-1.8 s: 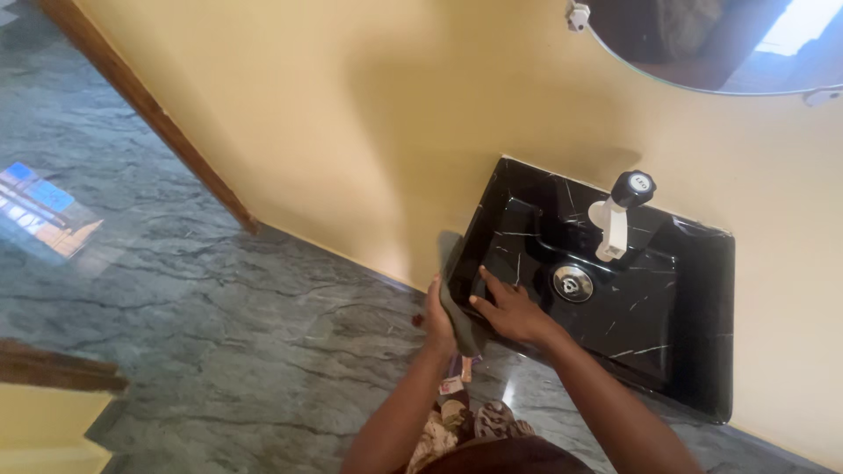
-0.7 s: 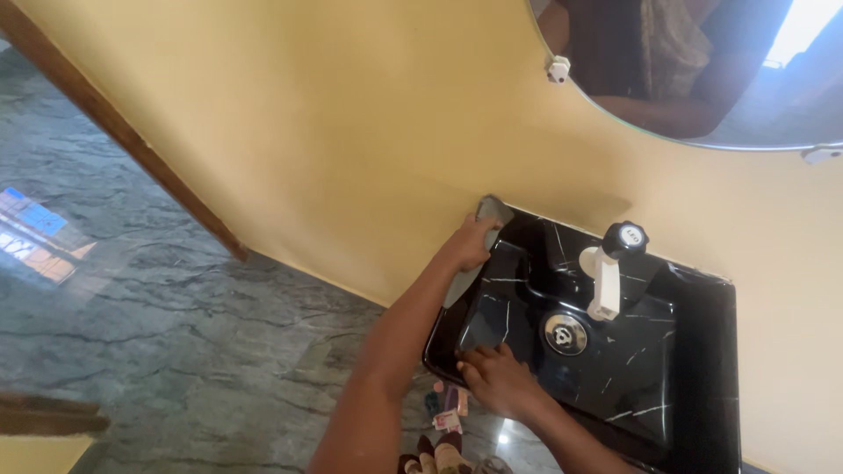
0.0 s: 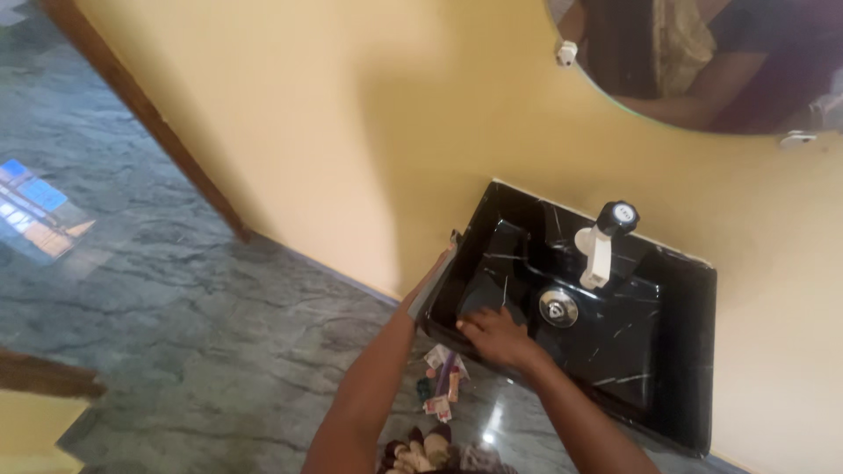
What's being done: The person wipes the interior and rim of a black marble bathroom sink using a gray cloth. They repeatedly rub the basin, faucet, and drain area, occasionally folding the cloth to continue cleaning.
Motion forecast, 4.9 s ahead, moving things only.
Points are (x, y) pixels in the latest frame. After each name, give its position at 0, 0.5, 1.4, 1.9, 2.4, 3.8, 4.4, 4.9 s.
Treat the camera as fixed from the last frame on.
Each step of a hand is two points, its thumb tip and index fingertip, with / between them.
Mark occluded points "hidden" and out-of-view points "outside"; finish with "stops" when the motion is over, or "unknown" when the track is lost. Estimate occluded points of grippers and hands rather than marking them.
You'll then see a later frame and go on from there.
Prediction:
gray cloth: (443, 263) (436, 288) (503, 303) (498, 262) (509, 202) (623, 370) (504, 254) (516, 262)
left hand: (462, 249)/(478, 254) (462, 312)/(448, 299) (478, 268)/(482, 251) (463, 268)/(465, 251) (464, 273)/(462, 261) (480, 270)/(473, 261) (483, 274)/(476, 272) (483, 273)/(471, 278)
right hand: (460, 326)/(463, 317) (480, 299)/(473, 284) (522, 279)/(545, 248) (461, 277)/(480, 242) (494, 218)/(498, 179) (616, 399)/(611, 386) (471, 277)/(478, 250) (495, 291)/(500, 265)

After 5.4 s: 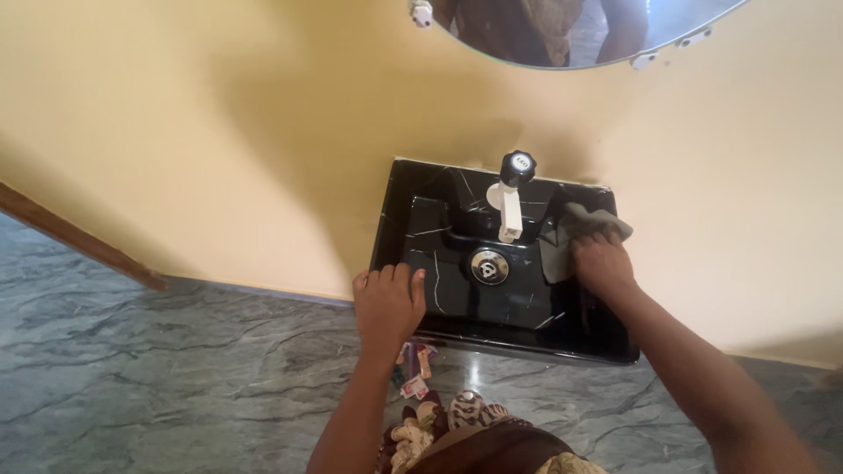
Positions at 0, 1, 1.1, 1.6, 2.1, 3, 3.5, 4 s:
gray cloth: (580, 234) (544, 222) (542, 218) (710, 179) (525, 258) (582, 301) (573, 241) (569, 236)
left hand: (419, 271)/(407, 277) (409, 271)/(400, 280) (409, 270)/(402, 280) (413, 275)/(406, 284) (465, 296)/(453, 294) (471, 307)/(450, 309) (467, 304)/(448, 305) (464, 305)/(444, 307)
right hand: (579, 252)/(578, 246) (535, 244)/(530, 204) (541, 238)/(542, 200) (706, 185)/(699, 168) (519, 267)/(544, 228) (594, 330)/(598, 289) (567, 261)/(584, 213) (569, 252)/(577, 214)

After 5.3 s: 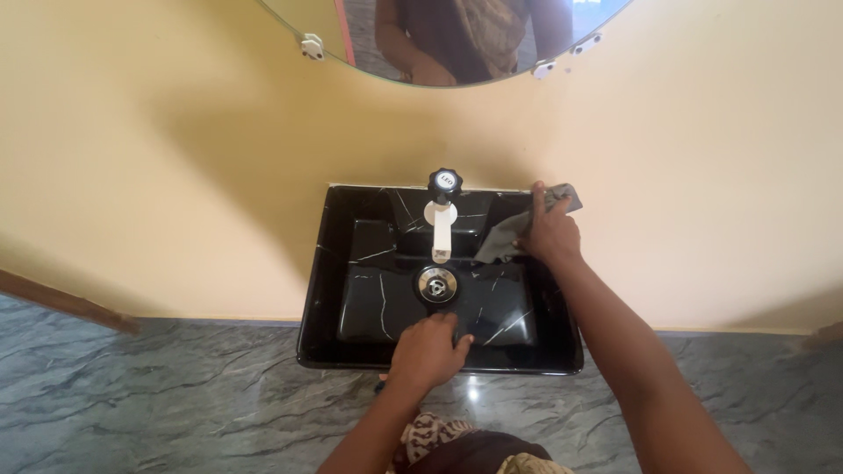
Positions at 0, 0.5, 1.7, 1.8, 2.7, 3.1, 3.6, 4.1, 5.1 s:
gray cloth: (524, 226) (523, 259) (533, 267) (530, 243) (557, 314) (594, 360) (543, 326) (527, 369) (326, 347)
left hand: (469, 340)/(451, 333) (471, 339)/(450, 332) (556, 343)/(537, 301) (554, 340)/(539, 302) (558, 359)/(554, 341) (560, 349)/(558, 341) (495, 325)/(494, 310) (521, 368)/(503, 361) (358, 378)/(355, 352)
right hand: (514, 246)/(541, 180) (539, 278)/(544, 224) (538, 289)/(536, 270) (531, 258)/(534, 241) (571, 342)/(558, 341) (617, 380)/(617, 356) (569, 353)/(600, 289) (524, 443)/(520, 420) (500, 333)/(502, 316)

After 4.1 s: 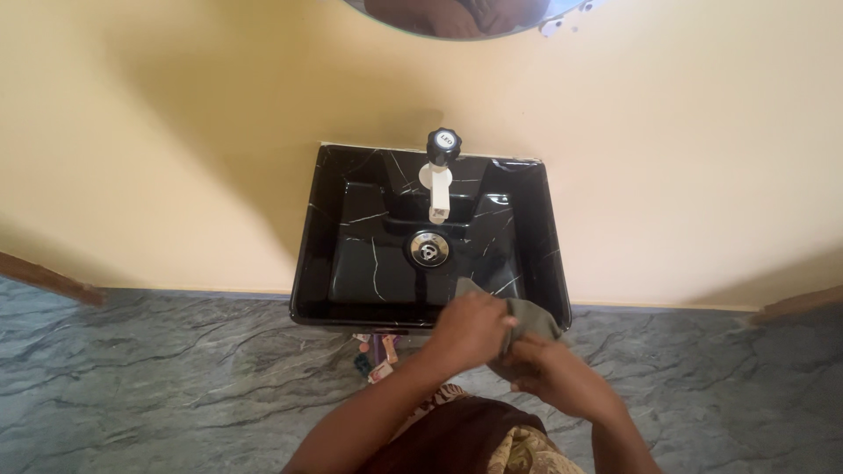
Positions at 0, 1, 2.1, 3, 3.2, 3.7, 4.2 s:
gray cloth: (520, 324) (324, 299) (425, 305) (336, 291) (383, 306) (450, 302) (333, 273)
left hand: (515, 322)/(498, 317) (355, 329)/(353, 304) (489, 338)/(468, 316) (373, 324)/(365, 299) (437, 326)/(439, 320) (524, 343)/(487, 303) (364, 283)/(339, 275)
right hand: (515, 392)/(511, 371) (494, 292)/(496, 277) (496, 285)/(498, 271) (495, 282)/(499, 267) (494, 283)/(500, 266) (498, 280)/(497, 264) (499, 282)/(508, 282)

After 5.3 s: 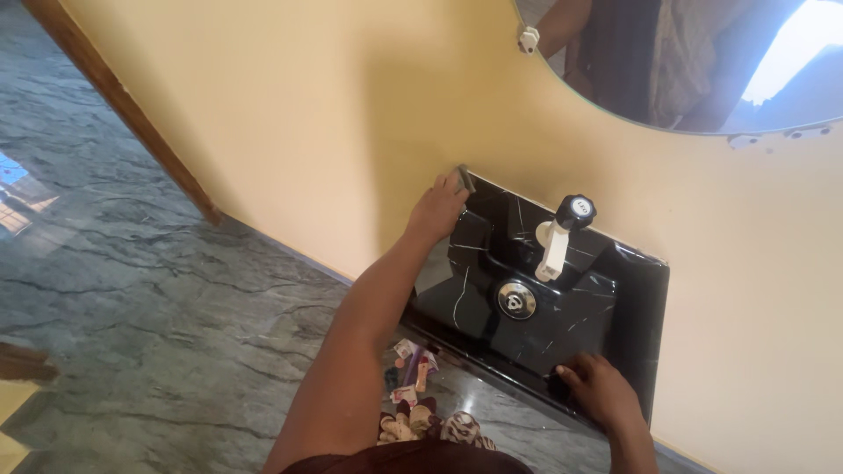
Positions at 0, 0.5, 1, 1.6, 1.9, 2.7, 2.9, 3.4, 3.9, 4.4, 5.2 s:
gray cloth: (454, 191) (415, 271) (404, 296) (499, 364) (476, 351) (430, 330) (451, 281) (458, 254) (458, 253) (554, 335) (583, 304)
left hand: (453, 208)/(466, 191) (434, 261)/(425, 217) (378, 298)/(386, 284) (542, 389)/(537, 373) (511, 394)/(493, 349) (437, 245)/(447, 250) (416, 252)/(421, 253) (414, 264)/(415, 266) (420, 268)/(413, 271) (424, 270)/(417, 273) (481, 312)/(465, 304)
right hand: (560, 367)/(569, 371) (562, 363)/(568, 360) (565, 361)/(571, 355) (565, 360)/(571, 355) (564, 363)/(569, 361) (423, 303)/(425, 285) (464, 295)/(469, 271) (435, 246)/(453, 243) (439, 250)/(446, 245) (514, 350)/(526, 313) (548, 299)/(577, 275)

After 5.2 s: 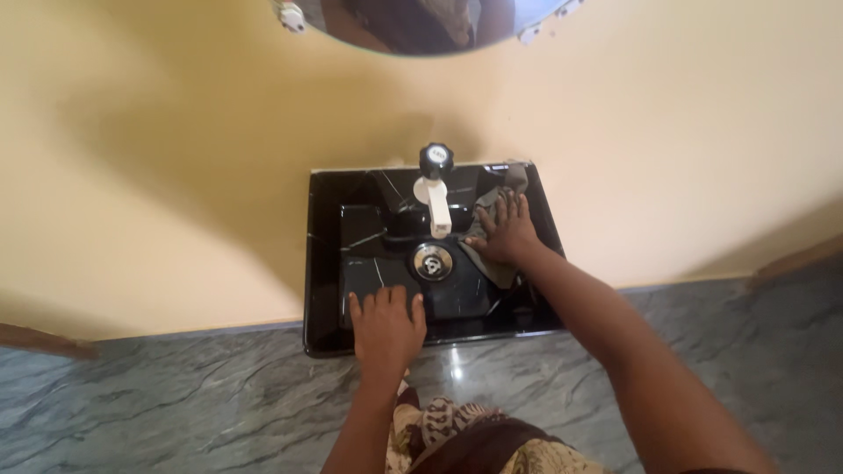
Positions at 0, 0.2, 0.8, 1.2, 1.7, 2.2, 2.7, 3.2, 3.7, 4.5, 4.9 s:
gray cloth: (497, 230) (508, 254) (450, 319) (411, 322) (553, 309) (455, 317) (444, 325) (544, 306) (548, 266) (541, 231) (565, 329)
left hand: (418, 296)/(400, 296) (414, 299)/(396, 296) (396, 289)/(392, 276) (360, 281)/(371, 270) (389, 292)/(390, 278) (386, 289)/(390, 272) (392, 292)/(387, 273) (457, 310)/(436, 284) (502, 316)/(481, 288) (500, 310)/(478, 285) (503, 314)/(485, 303)
right hand: (467, 243)/(480, 208) (480, 280)/(486, 240) (446, 384)/(431, 325) (409, 355)/(393, 327) (538, 349)/(538, 323) (437, 347)/(442, 315) (421, 366)/(434, 323) (549, 322)/(554, 301) (531, 275)/(546, 217) (518, 221)/(543, 170) (566, 281)/(552, 285)

